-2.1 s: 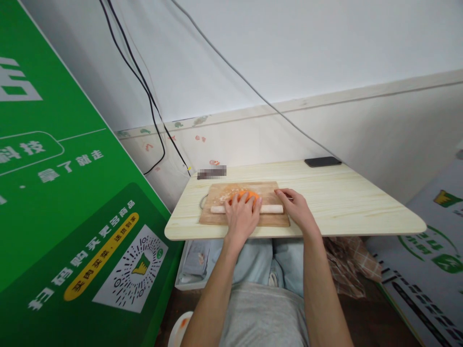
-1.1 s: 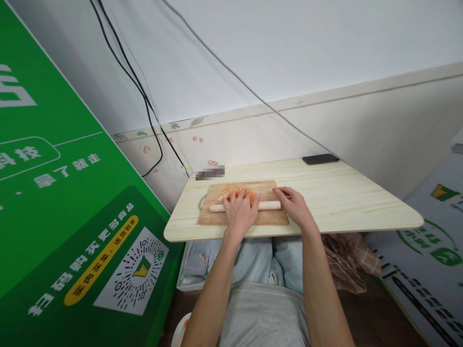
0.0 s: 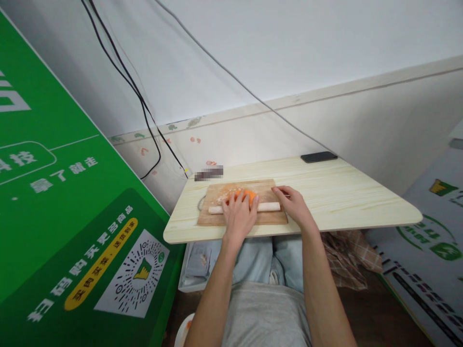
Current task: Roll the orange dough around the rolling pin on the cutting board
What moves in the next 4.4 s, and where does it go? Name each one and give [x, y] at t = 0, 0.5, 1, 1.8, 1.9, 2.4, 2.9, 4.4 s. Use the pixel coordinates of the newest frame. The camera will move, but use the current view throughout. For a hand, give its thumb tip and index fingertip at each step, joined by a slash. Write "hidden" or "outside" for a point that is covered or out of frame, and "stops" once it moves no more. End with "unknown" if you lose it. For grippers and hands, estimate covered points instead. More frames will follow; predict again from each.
right hand: [273, 188]/[271, 191] [274, 188]/[271, 191] [273, 188]/[271, 191] [273, 188]/[271, 190] [273, 188]/[271, 191] [274, 188]/[272, 191] [274, 188]/[272, 191] outside/[295, 308]

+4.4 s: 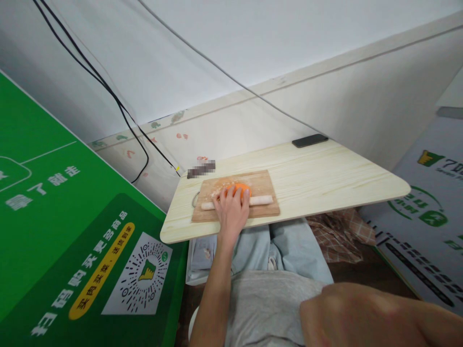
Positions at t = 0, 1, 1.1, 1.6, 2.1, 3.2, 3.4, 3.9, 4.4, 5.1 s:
wooden rolling pin: [237, 202] [237, 205] [237, 203] [238, 198] [239, 193] [270, 171] [251, 175] [244, 188] [246, 189] [242, 194]
orange dough: [237, 192] [237, 192] [237, 192] [237, 192] [237, 192] [241, 193] [244, 194] [244, 196] [246, 195] [241, 197]
left hand: [245, 191]/[244, 190] [245, 196]/[244, 193] [245, 193]/[244, 191] [246, 185]/[246, 188] [239, 183]/[242, 180] [239, 203]/[234, 187] [241, 204]/[235, 189] [228, 184]/[228, 182] [260, 203]/[255, 180] [246, 189]/[240, 184]
right hand: outside/[276, 298] [436, 225]/[351, 230] [343, 166]/[321, 187] [253, 195]/[251, 188] [251, 195]/[246, 189] [288, 179]/[284, 173] [267, 181]/[264, 176] [255, 193]/[249, 185] [261, 192]/[256, 185] [257, 196]/[251, 189]

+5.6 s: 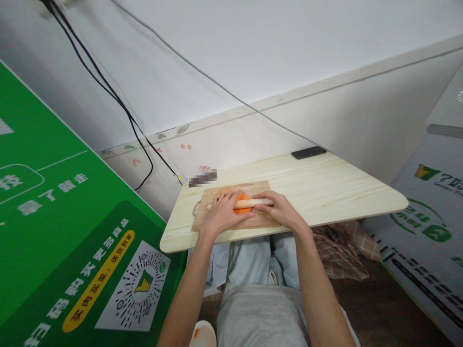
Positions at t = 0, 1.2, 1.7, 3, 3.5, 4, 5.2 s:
left hand: [253, 214]/[243, 194] [245, 188]/[243, 182] [245, 193]/[244, 193] [247, 190]/[246, 182] [246, 186]/[244, 177] [251, 189]/[248, 182] [249, 186]/[247, 189]
right hand: [256, 205]/[252, 199] [264, 187]/[259, 188] [255, 199]/[253, 199] [263, 188]/[260, 187] [264, 186]/[259, 187] [265, 185]/[260, 185] [260, 198]/[256, 192]

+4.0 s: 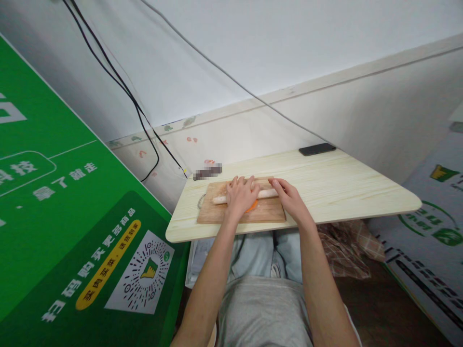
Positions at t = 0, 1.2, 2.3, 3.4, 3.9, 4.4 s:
left hand: [256, 184]/[253, 177] [255, 181]/[252, 184] [255, 182]/[252, 184] [258, 196]/[256, 193] [258, 196]/[256, 194] [257, 192]/[255, 191]
right hand: [272, 180]/[266, 180] [266, 192]/[262, 187] [269, 198]/[260, 187] [271, 205]/[258, 193] [266, 202]/[258, 194] [267, 201]/[259, 195]

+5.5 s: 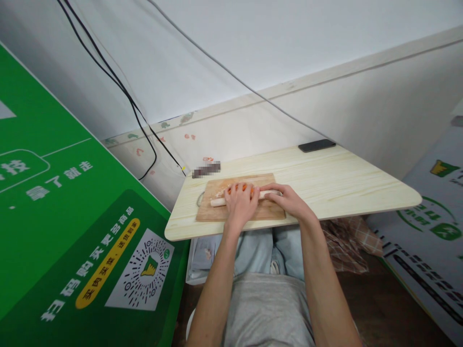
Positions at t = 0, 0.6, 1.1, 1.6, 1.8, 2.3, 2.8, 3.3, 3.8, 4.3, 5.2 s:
left hand: [257, 187]/[255, 188] [257, 188]/[255, 188] [257, 188]/[256, 188] [257, 187]/[256, 188] [256, 182]/[254, 186] [256, 176]/[254, 180] [258, 189]/[255, 186] [256, 179]/[253, 182] [257, 192]/[255, 188] [255, 181]/[253, 184] [255, 183]/[254, 188]
right hand: [267, 195]/[258, 191] [267, 194]/[257, 191] [263, 188]/[259, 192] [264, 185]/[259, 190] [266, 182]/[261, 187] [268, 183]/[263, 182] [262, 187]/[261, 188] stops

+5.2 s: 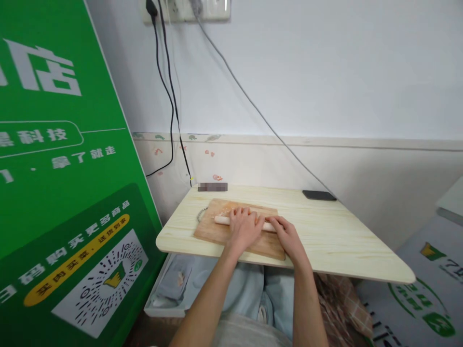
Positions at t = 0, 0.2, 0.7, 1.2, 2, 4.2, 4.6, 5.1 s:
left hand: [261, 214]/[257, 219] [261, 215]/[257, 219] [260, 211]/[257, 215] [262, 223]/[261, 221] [261, 216]/[258, 220] [262, 215]/[258, 209] [261, 217]/[257, 211] [260, 213]/[257, 207]

